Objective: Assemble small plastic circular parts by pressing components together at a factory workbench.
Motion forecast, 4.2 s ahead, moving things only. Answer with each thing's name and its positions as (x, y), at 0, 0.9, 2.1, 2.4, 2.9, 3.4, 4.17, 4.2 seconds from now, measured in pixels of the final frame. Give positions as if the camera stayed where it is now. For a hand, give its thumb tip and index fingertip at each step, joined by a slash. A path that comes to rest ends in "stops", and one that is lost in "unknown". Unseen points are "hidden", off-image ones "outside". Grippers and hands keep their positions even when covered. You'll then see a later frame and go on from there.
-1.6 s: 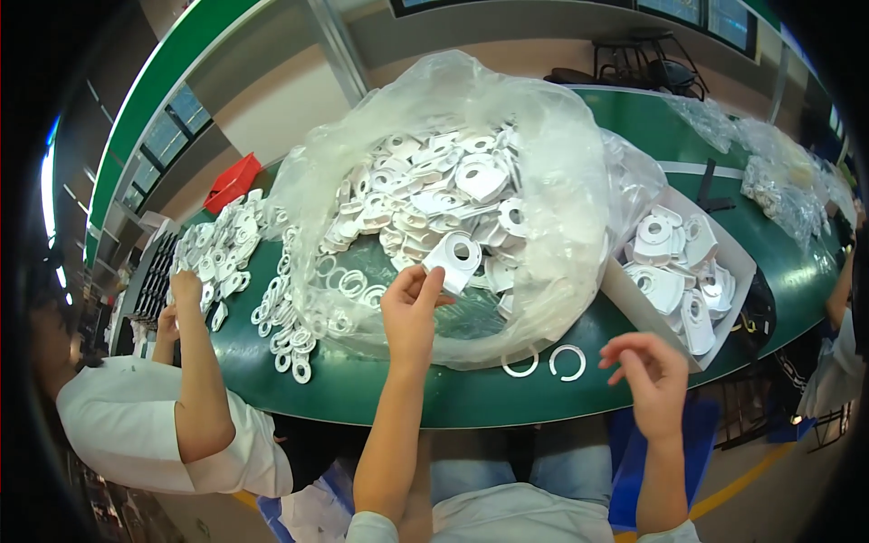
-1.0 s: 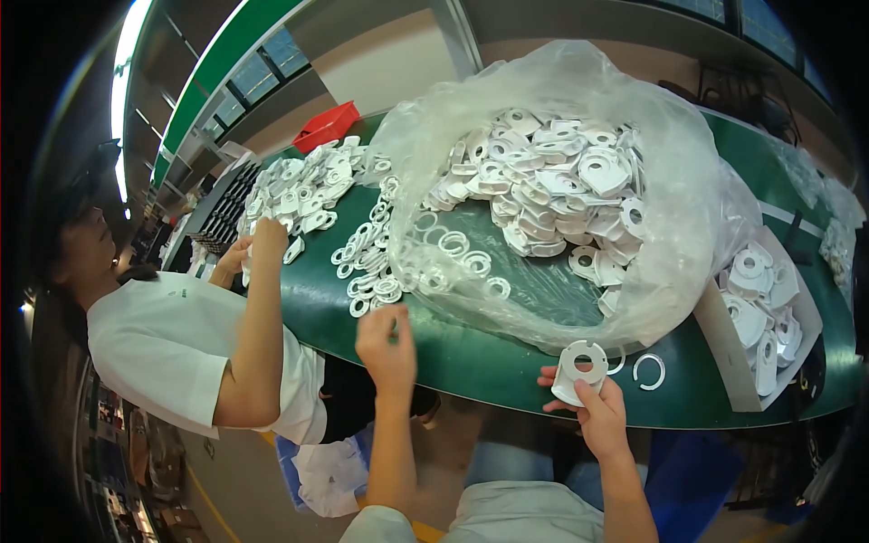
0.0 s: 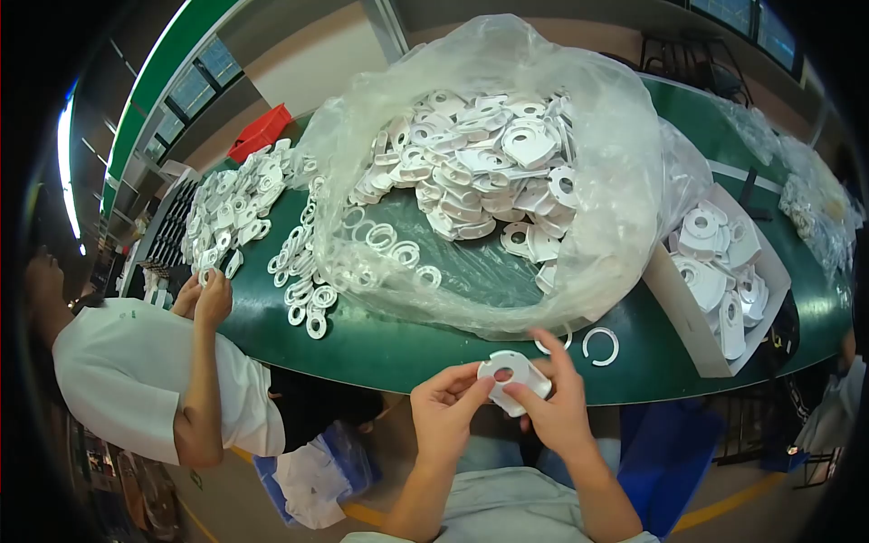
white plastic housing plate: (513, 380) (624, 404) (603, 416) (602, 411) (597, 411) (592, 410) (592, 418) (591, 418)
white C-shaped clip ring: (600, 346) (598, 342) (594, 401) (594, 396) (592, 395) (587, 395) (584, 404) (584, 404)
small white plastic washer: (502, 373) (625, 388) (594, 401) (594, 396) (591, 395) (586, 394) (584, 404) (584, 404)
left hand: (487, 380)/(485, 360) (583, 350)/(589, 343) (574, 393)/(589, 376) (573, 398)/(587, 379) (572, 389)/(583, 371) (571, 389)/(579, 370) (563, 399)/(575, 379) (562, 400)/(575, 380)
right hand: (517, 383)/(531, 334) (646, 405)/(627, 376) (601, 422)/(589, 388) (597, 421)/(589, 383) (617, 412)/(586, 381) (606, 415)/(584, 381) (589, 423)/(580, 389) (588, 424)/(579, 390)

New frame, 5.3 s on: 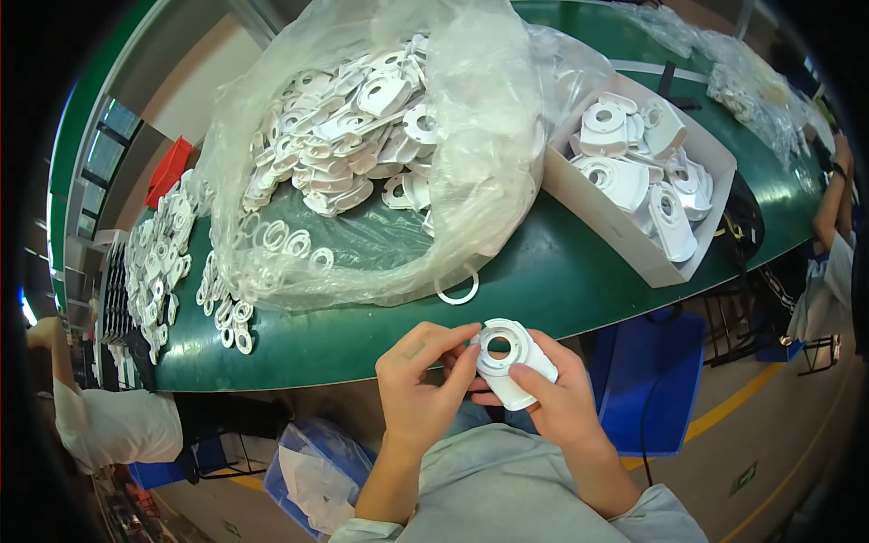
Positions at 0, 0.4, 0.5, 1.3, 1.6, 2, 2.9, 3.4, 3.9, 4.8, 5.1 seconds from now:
white plastic housing plate: (513, 362) (518, 366) (515, 369) (514, 375) (513, 382) (506, 369) (500, 371) (693, 182) (691, 170) hidden hidden
white plastic housing plate: (382, 94) (382, 94) (382, 94) (382, 94) (382, 94) (382, 94) (382, 94) (382, 94) (382, 94) (375, 88) (389, 120)
white C-shaped clip ring: (500, 348) (510, 355) (508, 360) (508, 366) (511, 369) (495, 357) (493, 361) (692, 171) hidden hidden hidden
small white plastic washer: (500, 348) (510, 355) (508, 362) (508, 368) (503, 364) (495, 357) (493, 361) (692, 171) hidden hidden hidden
small white plastic washer: (243, 342) (243, 342) (243, 342) (243, 342) (243, 342) (243, 342) (243, 342) (243, 342) (243, 342) (345, 308) (333, 305)
left hand: (470, 350)/(474, 328) (479, 361)/(476, 337) (482, 362)/(479, 340) (480, 367)/(478, 351) (485, 372)/(490, 355) (495, 376)/(489, 337) (488, 383)/(474, 344) (359, 384)/(357, 371) (259, 355)/(251, 350) (343, 309)/(343, 303) (331, 303)/(329, 291)
right hand: (515, 366)/(496, 333) (519, 376)/(508, 334) (514, 384)/(508, 338) (516, 365)/(498, 359) (507, 369)/(492, 373) (531, 338)/(498, 353) (508, 384)/(495, 351) (713, 177)/(707, 158) (702, 147)/(686, 138) (373, 120)/(377, 108) (411, 82)/(402, 95)

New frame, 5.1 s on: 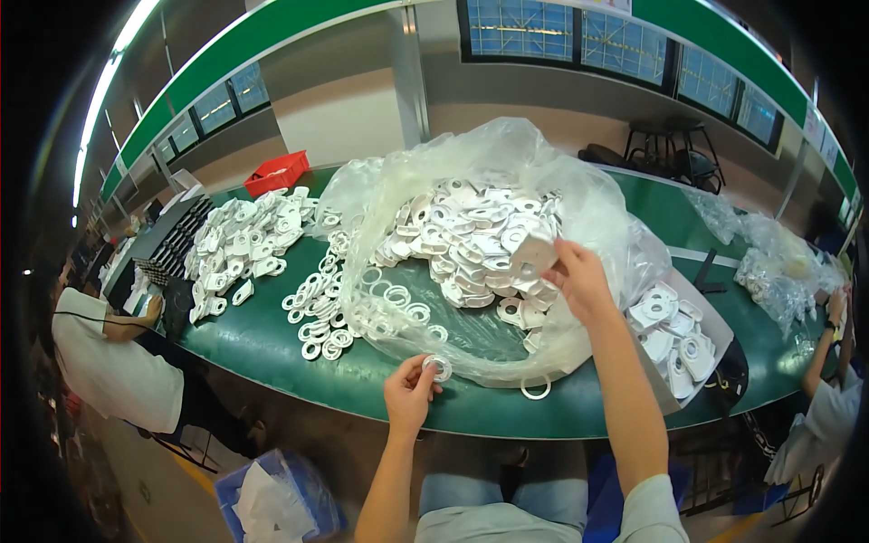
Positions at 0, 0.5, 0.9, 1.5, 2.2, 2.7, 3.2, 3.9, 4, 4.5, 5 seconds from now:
white plastic housing plate: (534, 259) (496, 431) (518, 446) (554, 442) (556, 440) (554, 442) (552, 443) (554, 441) (552, 443) (561, 447) (555, 451)
white C-shaped clip ring: (535, 386) (535, 386) (535, 386) (526, 396) (524, 396) (545, 420) (550, 430) (554, 431) (553, 433) (564, 438) (555, 443)
small white plastic washer: (437, 368) (495, 406) (518, 432) (554, 432) (555, 428) (551, 430) (548, 432) (552, 433) (550, 434) (562, 440) (554, 445)
left hand: (435, 366)/(434, 357) (486, 399)/(488, 377) (516, 431)/(520, 407) (529, 409)/(528, 401) (510, 415)/(517, 404) (523, 448)/(542, 435) (523, 461)/(548, 446) (525, 472)/(541, 455) (527, 474)/(543, 457) (533, 451)/(545, 426) (535, 447)/(540, 433)
right hand: (558, 241)/(546, 245) (516, 463)/(510, 450) (522, 440)/(516, 408) (560, 435)/(545, 426) (573, 431)/(550, 421) (568, 434)/(545, 423) (559, 438)/(542, 425) (557, 446)/(551, 426) (555, 447)/(549, 428) (558, 448)/(552, 435) (564, 445)/(546, 441)

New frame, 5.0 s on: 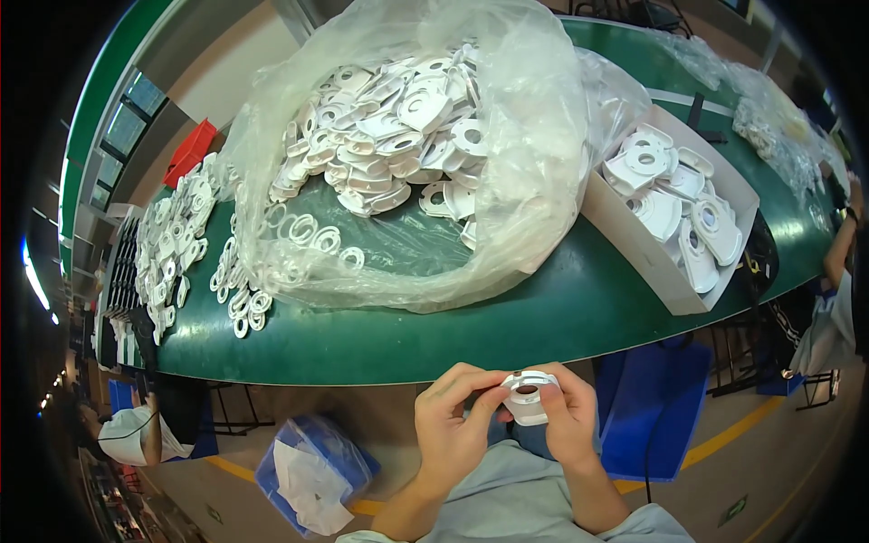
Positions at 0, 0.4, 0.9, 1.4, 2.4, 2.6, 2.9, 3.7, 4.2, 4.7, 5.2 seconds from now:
white plastic housing plate: (530, 396) (523, 408) (523, 395) (691, 209) hidden hidden hidden hidden hidden hidden hidden
white C-shaped clip ring: (527, 387) (525, 393) (514, 383) (688, 197) hidden hidden hidden hidden hidden hidden hidden
small white plastic washer: (527, 388) (521, 386) (514, 383) (688, 197) hidden hidden hidden hidden hidden hidden hidden
white cardboard box: (668, 210) (668, 210) (668, 210) (668, 210) (677, 264) (689, 283) (630, 295) (201, 204) (200, 154) (174, 141) (167, 157)
batch of white plastic assemblies: (672, 201) (672, 201) (672, 201) (672, 201) (681, 258) (696, 279) (646, 287) (197, 184) (190, 178) (179, 194) (190, 216)
left hand: (503, 389)/(507, 370) (514, 395)/(520, 380) (509, 405)/(509, 355) (591, 299)/(591, 232) (651, 333)/(649, 309) (674, 387)/(676, 362) (590, 464)/(604, 435) (221, 334)/(203, 329) (227, 332)/(211, 327) unknown
right hand: (543, 383)/(519, 376) (524, 393)/(509, 399) (552, 357)/(515, 368) (686, 214)/(686, 198) (736, 293)/(739, 273) (761, 323)/(762, 295) (740, 346)/(721, 316) (202, 153)/(230, 144) (184, 151)/(204, 107) (173, 162)/(173, 121) (174, 176)/(159, 144)

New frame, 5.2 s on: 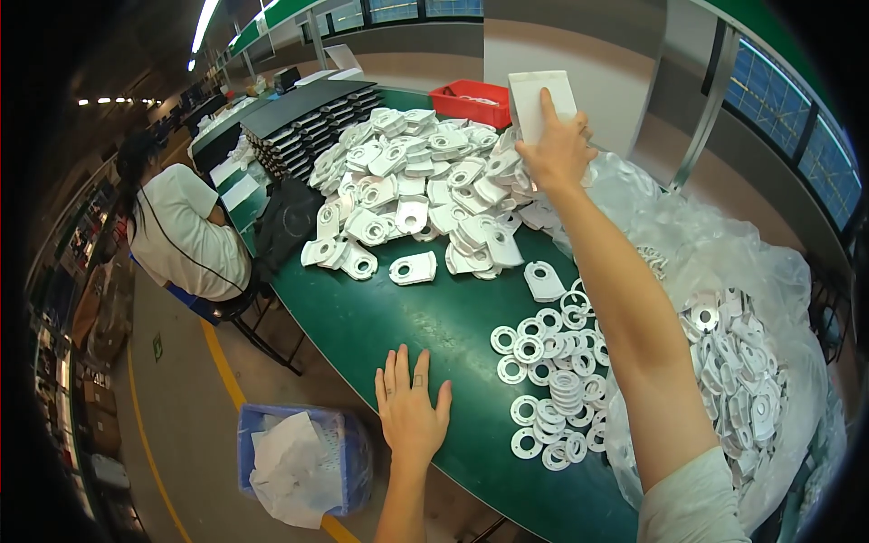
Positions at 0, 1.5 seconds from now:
white cardboard box: (543, 115) (498, 106)
batch of white plastic assemblies: (500, 204) (485, 213)
right hand: (524, 142)/(549, 92) (500, 134)/(505, 79)

